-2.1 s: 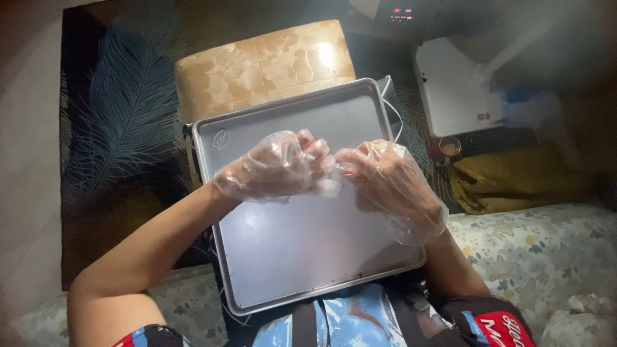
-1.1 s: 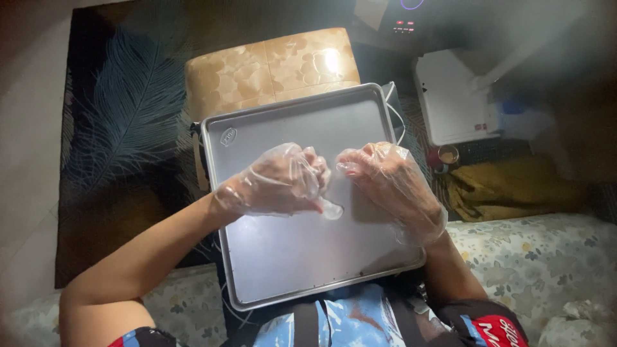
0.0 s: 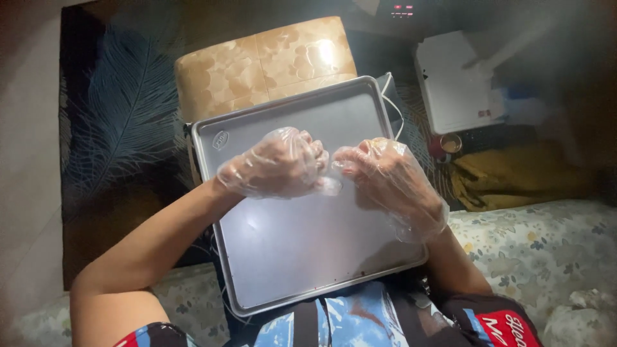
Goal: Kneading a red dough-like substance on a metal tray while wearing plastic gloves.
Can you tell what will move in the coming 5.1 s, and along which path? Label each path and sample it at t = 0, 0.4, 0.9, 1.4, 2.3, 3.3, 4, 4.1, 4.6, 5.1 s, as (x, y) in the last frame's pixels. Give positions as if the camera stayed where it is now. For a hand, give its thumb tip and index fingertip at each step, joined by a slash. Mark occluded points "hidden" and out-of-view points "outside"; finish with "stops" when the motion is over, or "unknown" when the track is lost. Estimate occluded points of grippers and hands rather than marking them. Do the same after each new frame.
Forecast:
left hand: (311, 168)/(306, 167) (341, 181)/(326, 177) (322, 184)/(319, 180) (318, 174)/(305, 176) (338, 180)/(319, 187) (317, 98)/(309, 81) (293, 74)/(265, 59) (287, 87)/(270, 64) (307, 159)/(301, 128) (260, 149)/(253, 137)
right hand: (349, 164)/(336, 158) (346, 168)/(336, 156) (352, 160)/(340, 152) (343, 166)/(332, 156) (347, 168)/(335, 160) (319, 216)/(341, 147) (309, 163)/(299, 152) (266, 171)/(264, 173) (297, 206)/(288, 198) (268, 181)/(293, 165)

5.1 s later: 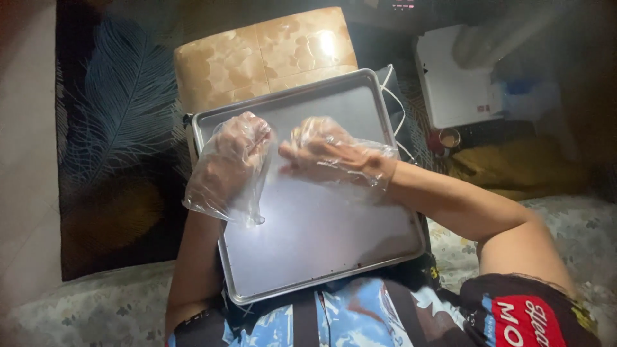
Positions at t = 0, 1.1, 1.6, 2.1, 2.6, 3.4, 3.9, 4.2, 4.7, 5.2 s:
red dough lump: hidden hidden (293, 169) (295, 167) (297, 164) (278, 164) (287, 168) (293, 171) (302, 175) (296, 172)
left hand: (261, 139)/(254, 126) (274, 136)/(255, 126) (273, 136)/(260, 138) (267, 139)/(251, 137) (275, 137)/(259, 132) (272, 136)/(257, 132) (274, 133)/(259, 127) (271, 132)/(257, 133) (266, 137)/(260, 132) (266, 132)/(258, 137)
right hand: (269, 170)/(294, 154) (298, 183)/(315, 180) (295, 206)/(303, 186) (265, 196)/(272, 181) (295, 204)/(301, 184) (270, 209)/(260, 173) (270, 207)/(268, 184) (261, 186)/(254, 178) (290, 222)/(277, 173) (265, 194)/(279, 186)

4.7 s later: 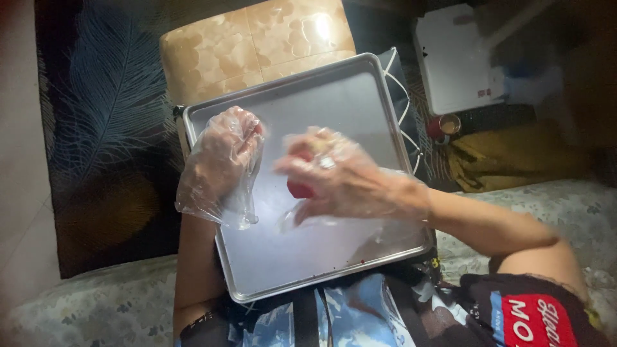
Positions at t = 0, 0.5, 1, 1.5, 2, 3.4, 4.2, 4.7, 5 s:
red dough lump: (302, 175) (296, 173) (290, 170) (291, 169) (292, 169) hidden hidden hidden hidden
right hand: (290, 225)/(275, 173) (264, 193)/(278, 184) (285, 212)/(278, 175) (264, 184)/(271, 178) (297, 204)/(285, 185) (280, 190)/(289, 184) (311, 200)/(306, 196) (311, 208)/(321, 195) (291, 210)/(305, 185)

